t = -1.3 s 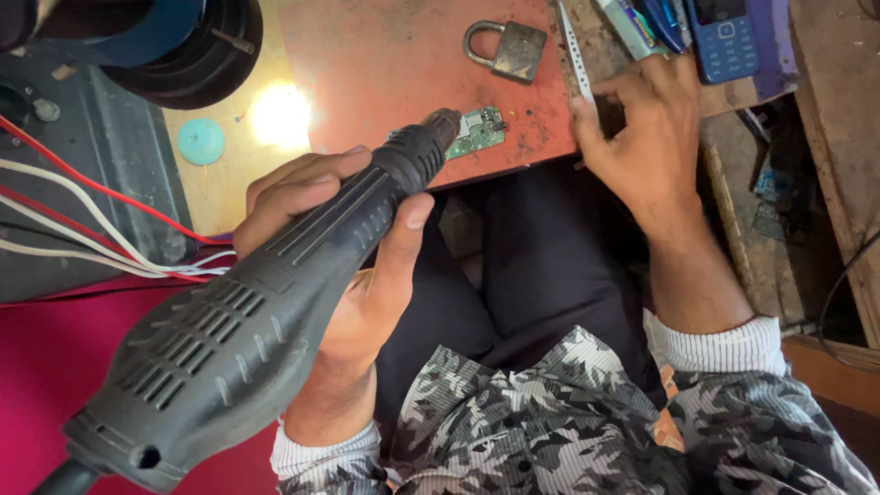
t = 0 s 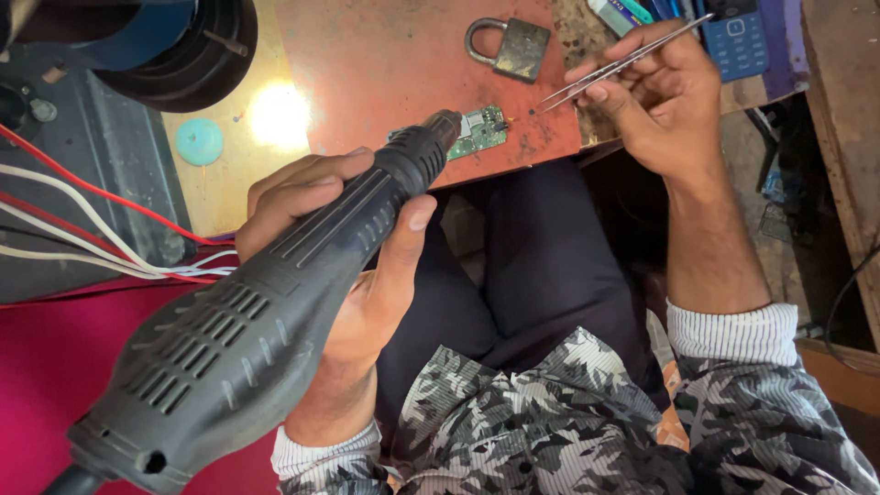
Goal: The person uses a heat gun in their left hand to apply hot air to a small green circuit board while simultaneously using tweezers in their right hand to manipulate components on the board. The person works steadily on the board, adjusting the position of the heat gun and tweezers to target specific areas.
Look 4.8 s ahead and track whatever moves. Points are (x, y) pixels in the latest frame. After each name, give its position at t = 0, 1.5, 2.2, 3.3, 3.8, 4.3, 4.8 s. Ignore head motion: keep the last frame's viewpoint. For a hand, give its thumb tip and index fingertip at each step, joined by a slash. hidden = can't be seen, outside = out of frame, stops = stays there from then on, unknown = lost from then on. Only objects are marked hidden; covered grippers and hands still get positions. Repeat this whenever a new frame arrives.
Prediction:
black heat gun: (259, 316) (278, 310) (274, 312) (272, 314) (268, 314) (326, 271) (325, 277)
metal tweezers: (626, 62) (562, 91) (563, 90) (569, 97) stops
left hand: (428, 198)/(330, 187) (440, 195)/(343, 179) (438, 197)/(345, 177) (437, 198)/(340, 173) (436, 195)/(336, 174) (457, 204)/(379, 177) (455, 206)/(375, 177)
right hand: (597, 86)/(617, 57) (536, 109)/(549, 84) (536, 111)/(552, 85) (543, 119)/(559, 86) (546, 117)/(569, 86) (548, 111)/(569, 84) (550, 109)/(576, 78)

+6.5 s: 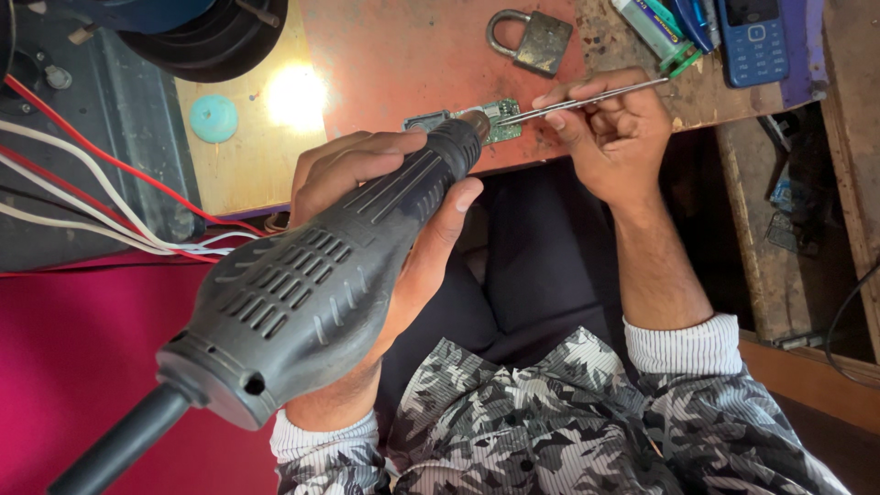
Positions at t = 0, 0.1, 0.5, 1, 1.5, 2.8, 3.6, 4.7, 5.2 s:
black heat gun: hidden (327, 264) (320, 266) (317, 268) (319, 264) (313, 272) (303, 280) (301, 282) (308, 283)
metal tweezers: (584, 102) (584, 101) (585, 99) (582, 103) (582, 104) (582, 87) (645, 109) (632, 117) (618, 115)
right hand: (557, 109)/(580, 89) (558, 108)/(581, 88) (560, 107)/(583, 88) (557, 110)/(580, 91) (555, 113)/(581, 92) (560, 99)/(579, 69) (624, 95)/(644, 94) (599, 125)/(609, 113) (582, 126)/(594, 110)

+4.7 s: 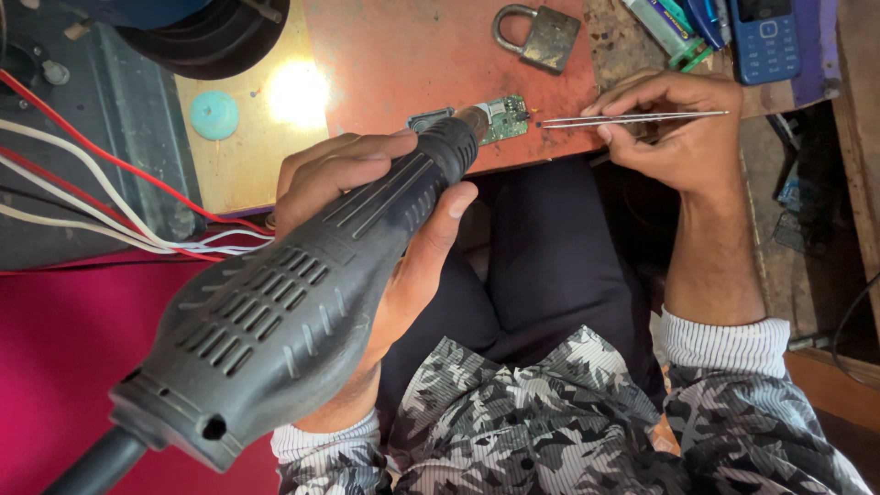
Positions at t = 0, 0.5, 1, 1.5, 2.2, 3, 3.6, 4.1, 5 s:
black heat gun: (296, 286) (303, 287) (303, 290) (307, 284) (387, 240) stops
metal tweezers: (635, 118) (622, 115) (603, 111) (609, 112) (602, 119) (594, 123) stops
left hand: (471, 192)/(373, 163) (473, 194)/(380, 162) (478, 196)/(386, 159) (478, 193)/(386, 152) (502, 197)/(434, 151) (500, 190)/(432, 152) (501, 193)/(433, 157) stops
right hand: (602, 126)/(613, 113) (585, 126)/(597, 110) (565, 125)/(572, 106) (568, 127)/(581, 107) (562, 132)/(572, 116) (555, 130)/(566, 122) stops

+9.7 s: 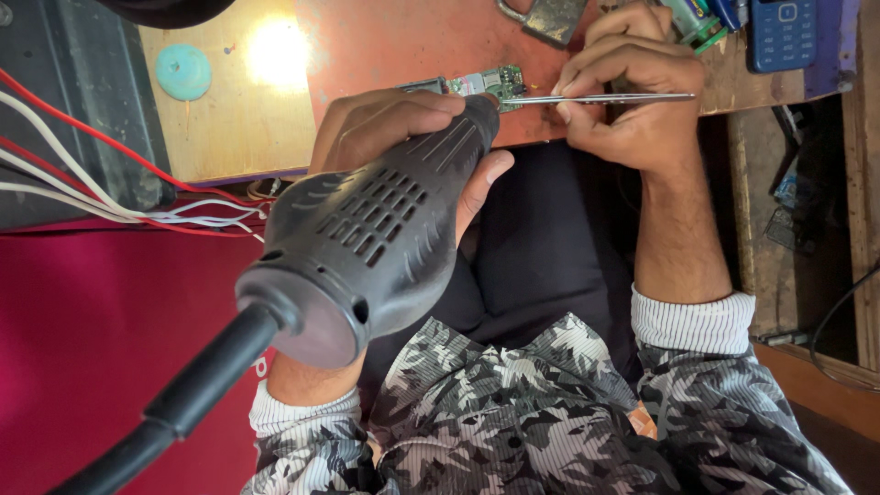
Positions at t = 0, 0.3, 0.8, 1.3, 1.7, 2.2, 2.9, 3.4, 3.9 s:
black heat gun: (380, 217) (379, 218) (380, 220) (382, 221) (381, 223) (381, 223) (385, 222) (404, 206) (405, 197)
right hand: (560, 103)/(573, 92) (559, 103)/(574, 93) (560, 104)/(572, 95) (559, 106)/(572, 95) (554, 104)/(569, 90) (552, 105)/(567, 90) (562, 93)/(579, 81) (572, 89)/(588, 79) (573, 87)/(587, 84)

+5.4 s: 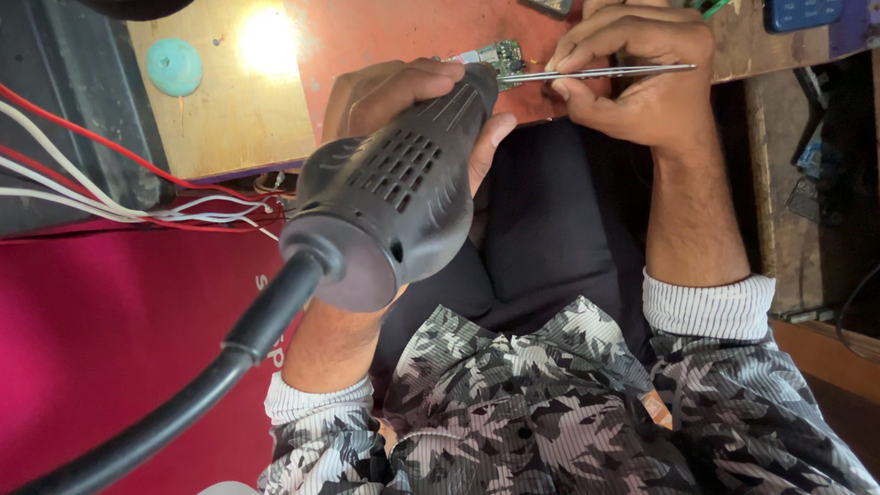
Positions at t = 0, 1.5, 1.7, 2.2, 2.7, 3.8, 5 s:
black heat gun: (403, 173) (394, 181) (394, 181) (392, 183) (389, 186) stops

